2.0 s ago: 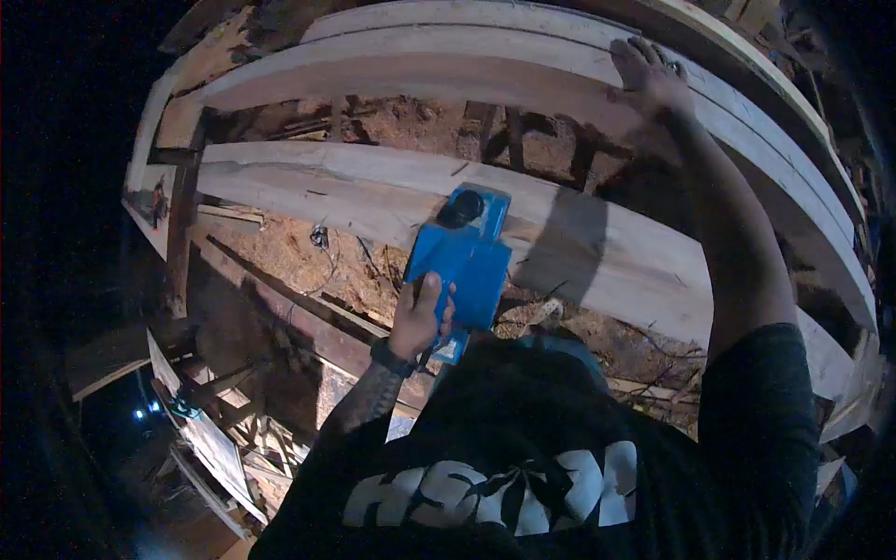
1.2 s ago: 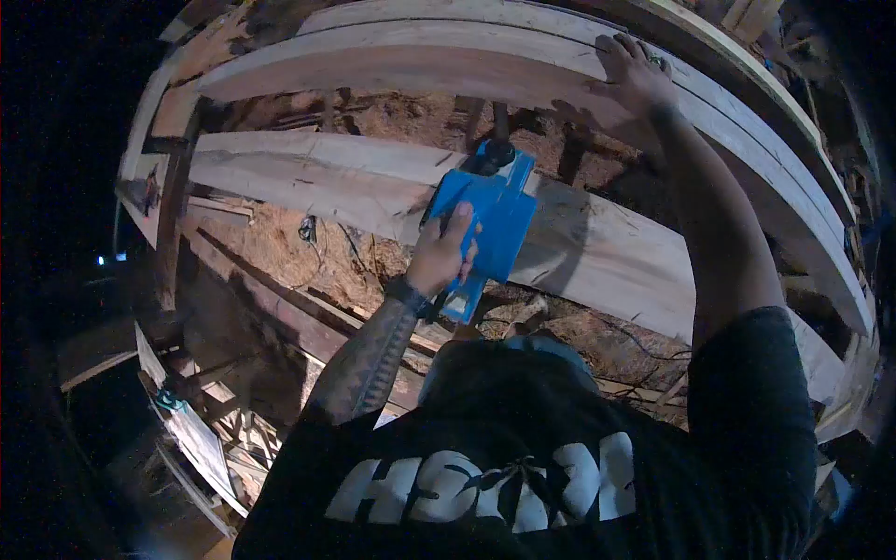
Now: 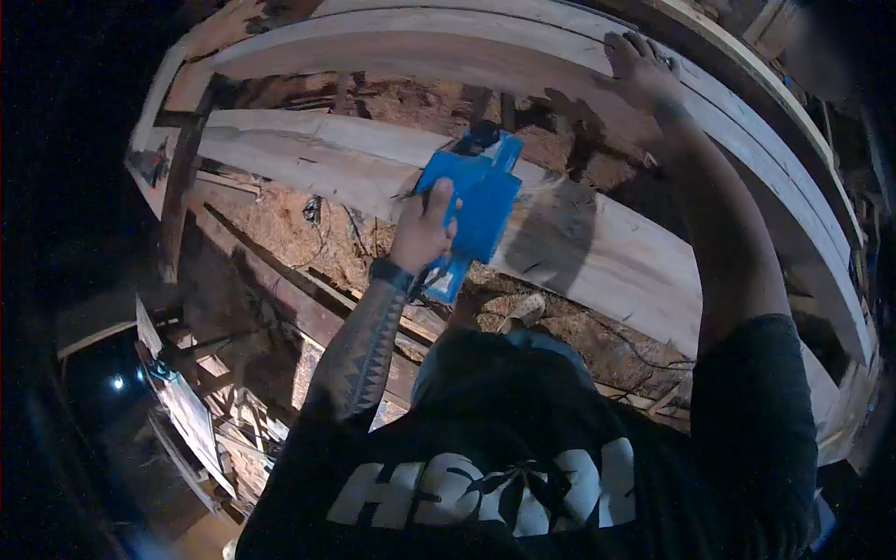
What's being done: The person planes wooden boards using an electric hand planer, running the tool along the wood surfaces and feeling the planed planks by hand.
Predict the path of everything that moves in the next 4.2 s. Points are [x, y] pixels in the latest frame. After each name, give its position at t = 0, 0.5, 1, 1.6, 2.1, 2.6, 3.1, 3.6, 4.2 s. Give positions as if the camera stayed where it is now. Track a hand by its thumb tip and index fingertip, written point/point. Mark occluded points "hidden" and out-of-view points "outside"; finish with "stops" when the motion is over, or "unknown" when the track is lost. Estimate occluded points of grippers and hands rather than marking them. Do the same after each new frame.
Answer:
blue electric hand planer: [468, 203] [445, 200] [418, 203] [409, 191] [385, 204] [369, 209] [364, 190] [366, 164] [303, 184]
left hand: [447, 182]/[458, 210] [419, 174]/[433, 202] [387, 188]/[406, 213] [376, 174]/[395, 200] [351, 193]/[371, 218] [332, 203]/[353, 224] [339, 179]/[356, 203] [347, 148]/[362, 170] [277, 181]/[296, 196]

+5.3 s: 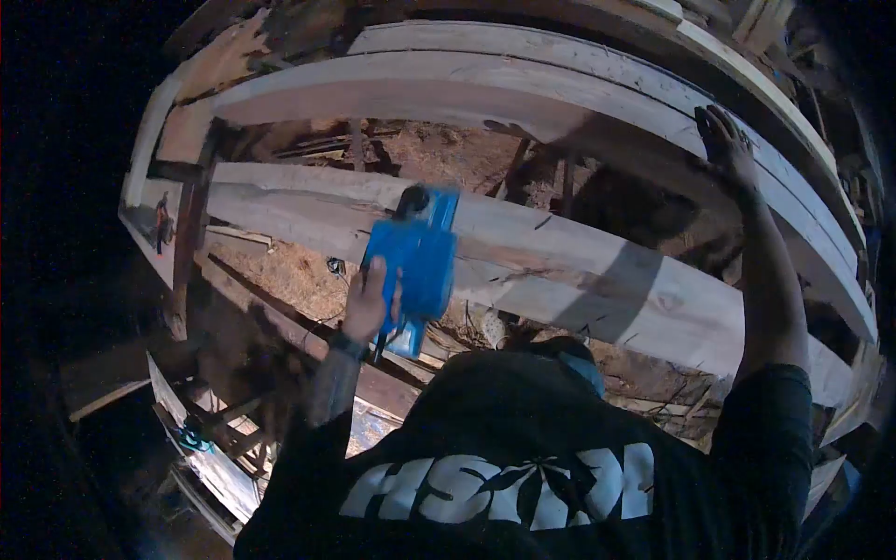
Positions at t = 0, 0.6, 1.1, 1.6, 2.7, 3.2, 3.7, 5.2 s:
blue electric hand planer: [412, 266] [423, 282] [437, 267] [424, 323] [381, 334] [372, 293] [378, 246] [428, 253]
left hand: [374, 255]/[398, 276] [395, 273]/[415, 291] [420, 247]/[430, 268] [419, 310]/[428, 328] [356, 328]/[369, 336] [328, 290]/[356, 302] [346, 229]/[368, 246] [403, 231]/[424, 254]
right hand: [695, 157]/[706, 109] [698, 155]/[704, 107] [694, 154]/[698, 109] [461, 266]/[427, 244] [636, 99]/[659, 70] [641, 103]/[661, 72] stops

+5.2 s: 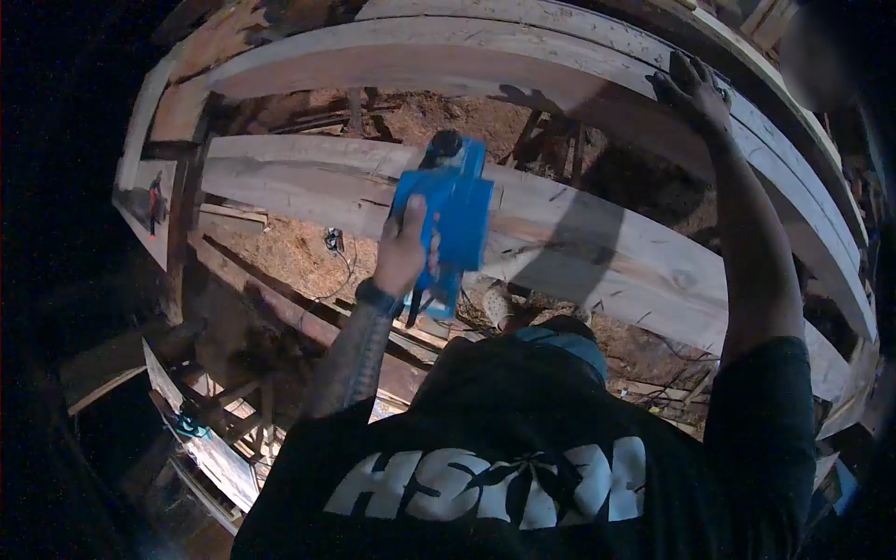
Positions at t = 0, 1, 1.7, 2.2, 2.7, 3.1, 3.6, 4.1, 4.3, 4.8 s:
blue electric hand planer: [441, 220] [470, 259] [531, 242] [551, 259] [550, 284] [567, 278] [574, 268] [563, 255] [522, 283] [519, 254]
left hand: [415, 195]/[437, 222] [448, 250]/[460, 272] [514, 227]/[517, 250] [538, 239]/[539, 264] [533, 280]/[540, 300] [555, 275]/[556, 295] [566, 261]/[561, 275] [556, 245]/[548, 264] [501, 279]/[504, 288] [498, 239]/[503, 258]

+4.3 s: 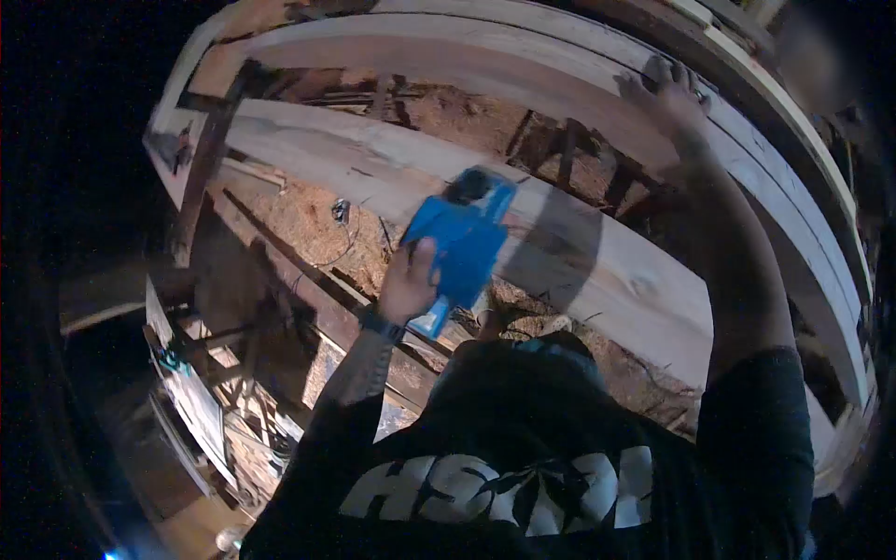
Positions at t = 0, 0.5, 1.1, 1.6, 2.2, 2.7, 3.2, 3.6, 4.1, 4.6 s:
blue electric hand planer: [455, 248] [455, 221] [433, 225] [436, 201] [446, 214] [472, 202] [489, 224] [487, 273] [522, 287] [560, 287]
left hand: [431, 238]/[441, 252] [433, 201]/[444, 224] [404, 211]/[417, 232] [408, 178]/[422, 204] [423, 190]/[438, 217] [457, 180]/[464, 209] [477, 203]/[482, 228] [462, 271]/[476, 294] [507, 280]/[512, 301] [548, 278]/[550, 298]

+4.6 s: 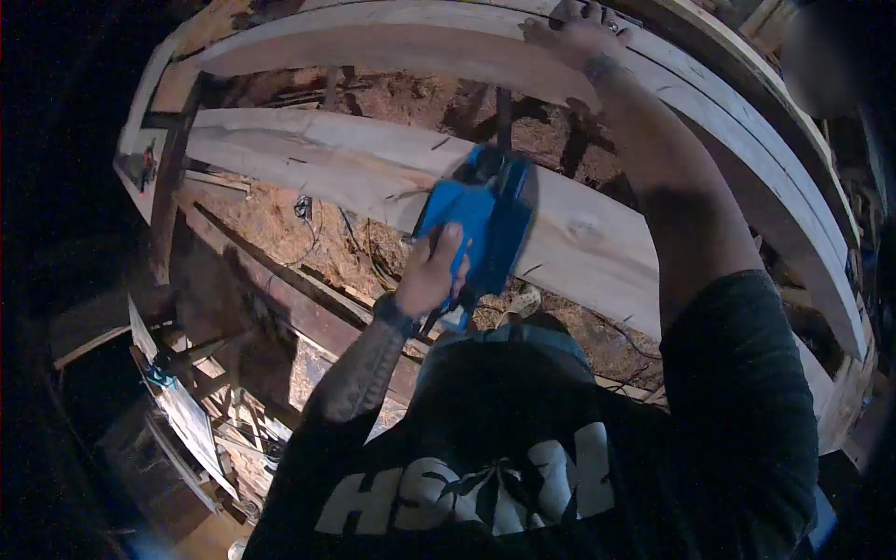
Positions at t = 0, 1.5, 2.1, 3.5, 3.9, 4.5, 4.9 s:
blue electric hand planer: [473, 235] [506, 228] [493, 217] [489, 319] [510, 250] [510, 276] [508, 258]
left hand: [454, 225]/[467, 249] [504, 216]/[502, 235] [515, 207]/[495, 194] [290, 135]/[276, 121] [289, 133]/[276, 123] [288, 133]/[274, 126] [295, 133]/[285, 124]
right hand: [529, 21]/outside [534, 28]/[577, 4] [539, 22]/outside [507, 356]/[508, 349] [510, 268]/[523, 270] [516, 304]/[517, 309] [518, 277]/[520, 287]

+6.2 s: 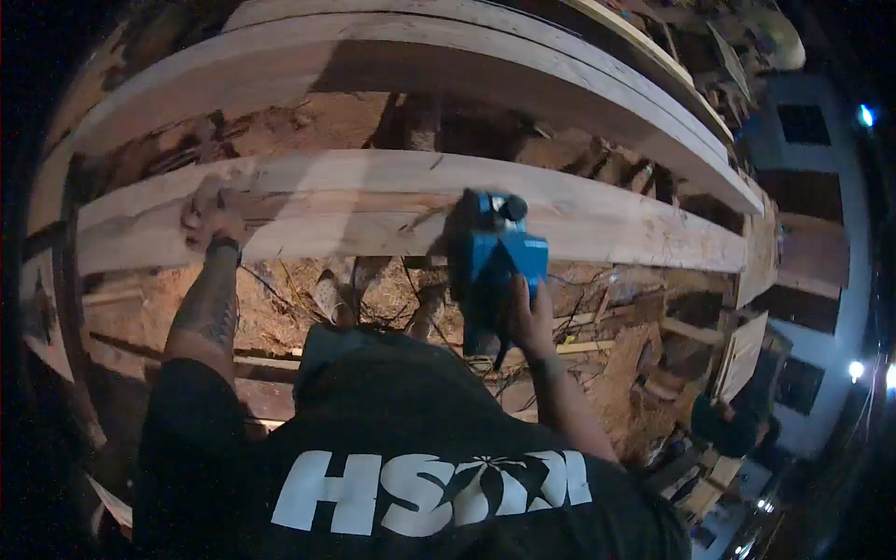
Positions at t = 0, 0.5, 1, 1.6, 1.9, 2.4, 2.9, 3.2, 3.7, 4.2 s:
blue electric hand planer: [501, 266] [495, 245] [476, 198] [505, 216] [532, 263] [547, 261] [558, 235] [562, 243] [543, 274] [465, 286]
left hand: [244, 204]/[232, 188] [219, 187]/[196, 179] [230, 188]/[206, 183] [404, 188]/[387, 150] [408, 186]/[391, 148] [407, 188]/[387, 150] [406, 189]/[390, 149] [406, 189]/[391, 152] [408, 188]/[385, 151] [460, 225]/[450, 188]
right hand: [518, 276]/[516, 277] [510, 245]/[503, 252] [483, 193]/[487, 197] [514, 207]/[520, 212] [548, 272]/[547, 274] [564, 267]/[560, 273] [572, 233]/[571, 239] [578, 244]/[577, 249] [564, 277]/[555, 283] [468, 303]/[473, 292]

